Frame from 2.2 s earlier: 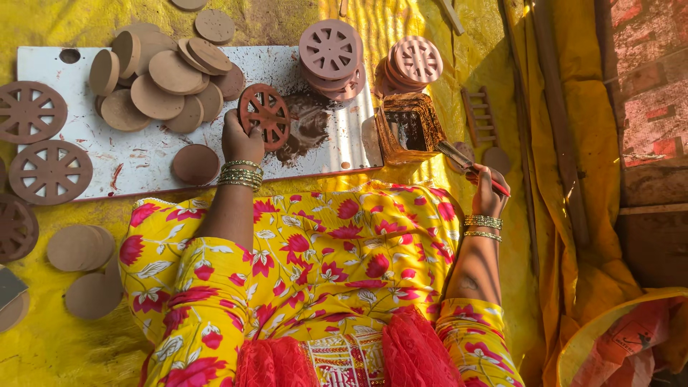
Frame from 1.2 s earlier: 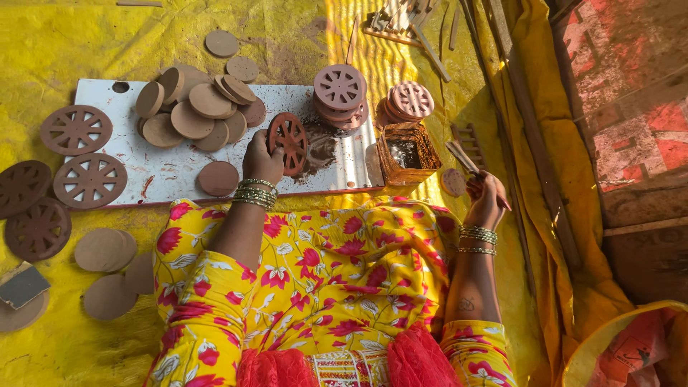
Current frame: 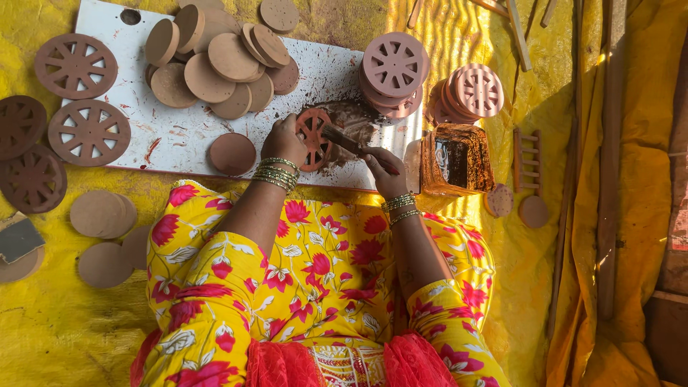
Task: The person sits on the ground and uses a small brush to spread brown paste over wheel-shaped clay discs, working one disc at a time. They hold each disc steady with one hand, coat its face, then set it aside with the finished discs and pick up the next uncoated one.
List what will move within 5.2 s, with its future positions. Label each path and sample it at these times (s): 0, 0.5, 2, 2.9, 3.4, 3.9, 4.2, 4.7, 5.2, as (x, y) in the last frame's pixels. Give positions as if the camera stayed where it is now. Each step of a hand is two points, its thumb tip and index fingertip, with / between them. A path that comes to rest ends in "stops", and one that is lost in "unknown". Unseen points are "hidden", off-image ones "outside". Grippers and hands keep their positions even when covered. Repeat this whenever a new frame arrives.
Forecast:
red-handled paintbrush: (357, 149) (356, 153) (347, 154) (342, 164) (353, 162) (355, 164) (354, 162) (362, 160) (356, 158)
left hand: (299, 137)/(294, 120) (296, 138)/(292, 125) (305, 141)/(310, 119) (307, 143)/(309, 121) (317, 150)/(320, 126) (317, 148)/(319, 125) stops
right hand: (365, 156)/(363, 151) (364, 160)/(361, 155) (344, 154)/(341, 149) (338, 168)/(338, 162) (348, 162)/(348, 158) (351, 164)/(350, 158) (349, 162)/(349, 156) (358, 157)/(355, 154) (355, 156)/(351, 153)

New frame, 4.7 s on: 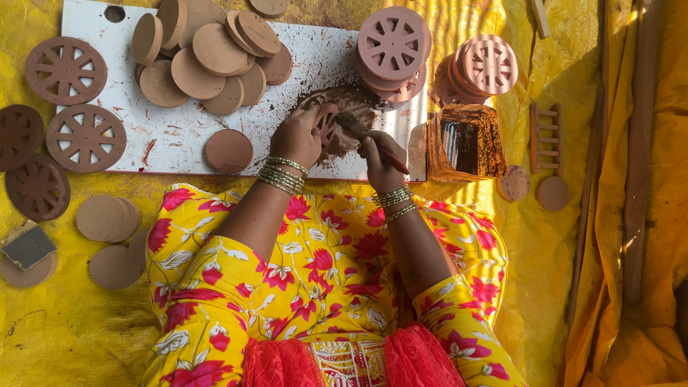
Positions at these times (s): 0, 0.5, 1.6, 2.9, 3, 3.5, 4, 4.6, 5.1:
brown spoked wheel disc: (325, 129) (325, 129) (325, 132) (319, 129) (319, 130) (319, 116) (314, 111) (322, 114) (319, 116)
red-handled paintbrush: (370, 141) (364, 139) (346, 147) (363, 142) (350, 142) (352, 140) (351, 144) stops
left hand: (316, 129)/(318, 110) (319, 129)/(322, 108) (310, 133)/(311, 112) (308, 128)/(304, 101) (314, 129)/(306, 107) (316, 134)/(298, 99) (312, 121)/(291, 92) (310, 118)/(310, 91) (307, 114)/(303, 87)
right hand: (366, 138)/(362, 135) (363, 137)/(359, 135) (346, 160)/(340, 153) (357, 141)/(355, 137) (345, 150)/(344, 142) (343, 145)/(345, 136) (351, 143)/(349, 140) stops

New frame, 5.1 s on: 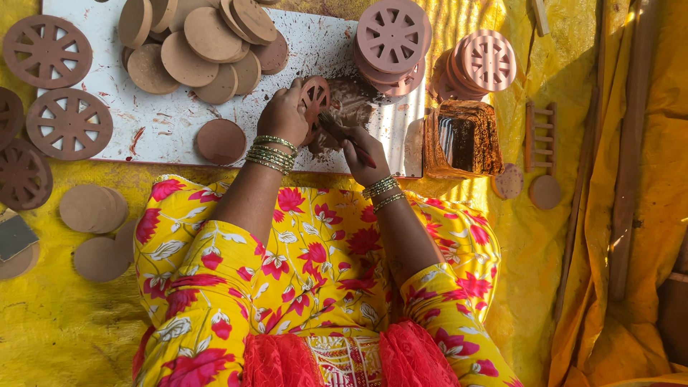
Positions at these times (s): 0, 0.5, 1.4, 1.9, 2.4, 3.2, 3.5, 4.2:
brown spoked wheel disc: (313, 109) (321, 109) (315, 100) (311, 94) (311, 90) (314, 109) (310, 100) (311, 109)
right hand: (346, 141)/(345, 131) (349, 141)/(347, 136) (335, 136)/(333, 130) (334, 138)/(335, 130) (332, 141)/(331, 133) (351, 134)/(347, 128) (342, 140)/(338, 135) (353, 139)/(350, 132)

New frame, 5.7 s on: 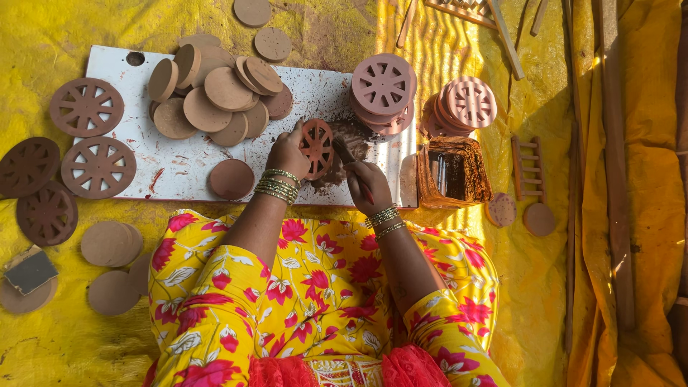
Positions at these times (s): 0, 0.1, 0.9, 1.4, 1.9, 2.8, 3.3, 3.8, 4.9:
brown spoked wheel disc: (315, 149) (320, 149) (320, 149) (322, 148) (327, 148) (324, 149) (323, 152) (322, 153) (331, 152)
left hand: (301, 156)/(299, 120) (304, 156)/(308, 121) (313, 155)/(307, 121) (316, 153)/(307, 125) (310, 153)/(315, 128) (310, 153)/(310, 130) (318, 154)/(305, 136) (316, 156)/(304, 141) (310, 156)/(315, 138)

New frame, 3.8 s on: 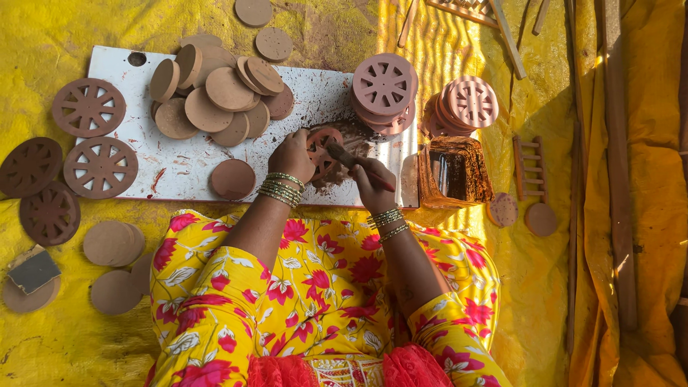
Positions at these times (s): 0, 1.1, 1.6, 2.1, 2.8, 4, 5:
brown spoked wheel disc: (324, 153) (333, 152) (317, 138) (307, 163) (309, 167) stops
red-handled paintbrush: (358, 166) (362, 170) (366, 169) (370, 168) (346, 181) (343, 178) (349, 175)
left hand: (317, 155)/(306, 140) (311, 156)/(316, 137) (300, 152)/(303, 132) (298, 153)/(290, 138) (296, 150)/(294, 147) (297, 148)/(290, 144) (299, 155)/(292, 151)
right hand: (356, 167)/(355, 160) (359, 172)/(358, 163) (363, 171)/(363, 163) (367, 168)/(367, 160) (341, 185)/(341, 175) (341, 182)/(340, 171) (347, 176)/(347, 168)

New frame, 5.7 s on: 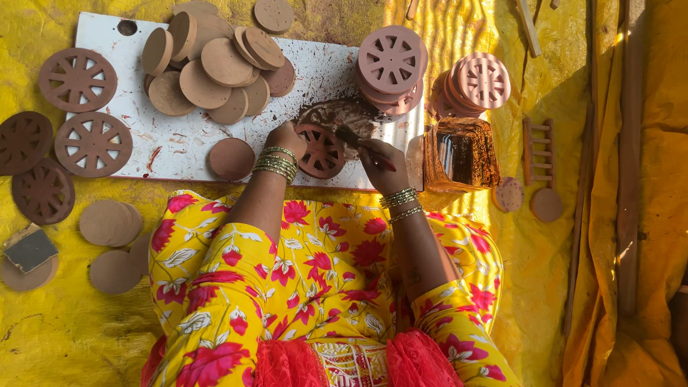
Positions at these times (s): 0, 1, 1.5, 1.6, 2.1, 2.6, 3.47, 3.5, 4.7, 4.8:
brown spoked wheel disc: (318, 151) (315, 151) (316, 152) (320, 152) (318, 153) (316, 153) (308, 163) (308, 164) (311, 174) (311, 171)
red-handled paintbrush: (364, 148) (353, 170) (346, 173) (338, 178) (337, 177) (350, 169) (352, 174) (351, 173) (366, 178) (373, 176)
left hand: (302, 135)/(293, 128) (297, 136)/(296, 132) (297, 140)/(298, 134) (297, 140)/(297, 134) (297, 141)/(296, 136) (297, 140)/(296, 132) (299, 137)/(306, 132) (299, 138)/(307, 133) (311, 146)/(325, 141) (312, 144)/(325, 138)
right hand: (360, 151)/(360, 144) (349, 175)/(348, 166) (342, 179)/(338, 169) (333, 184)/(330, 175) (331, 179)/(328, 170) (345, 172)/(342, 165) (354, 180)/(348, 174) (351, 180)/(346, 175) (363, 187)/(359, 181) (371, 183)/(367, 179)

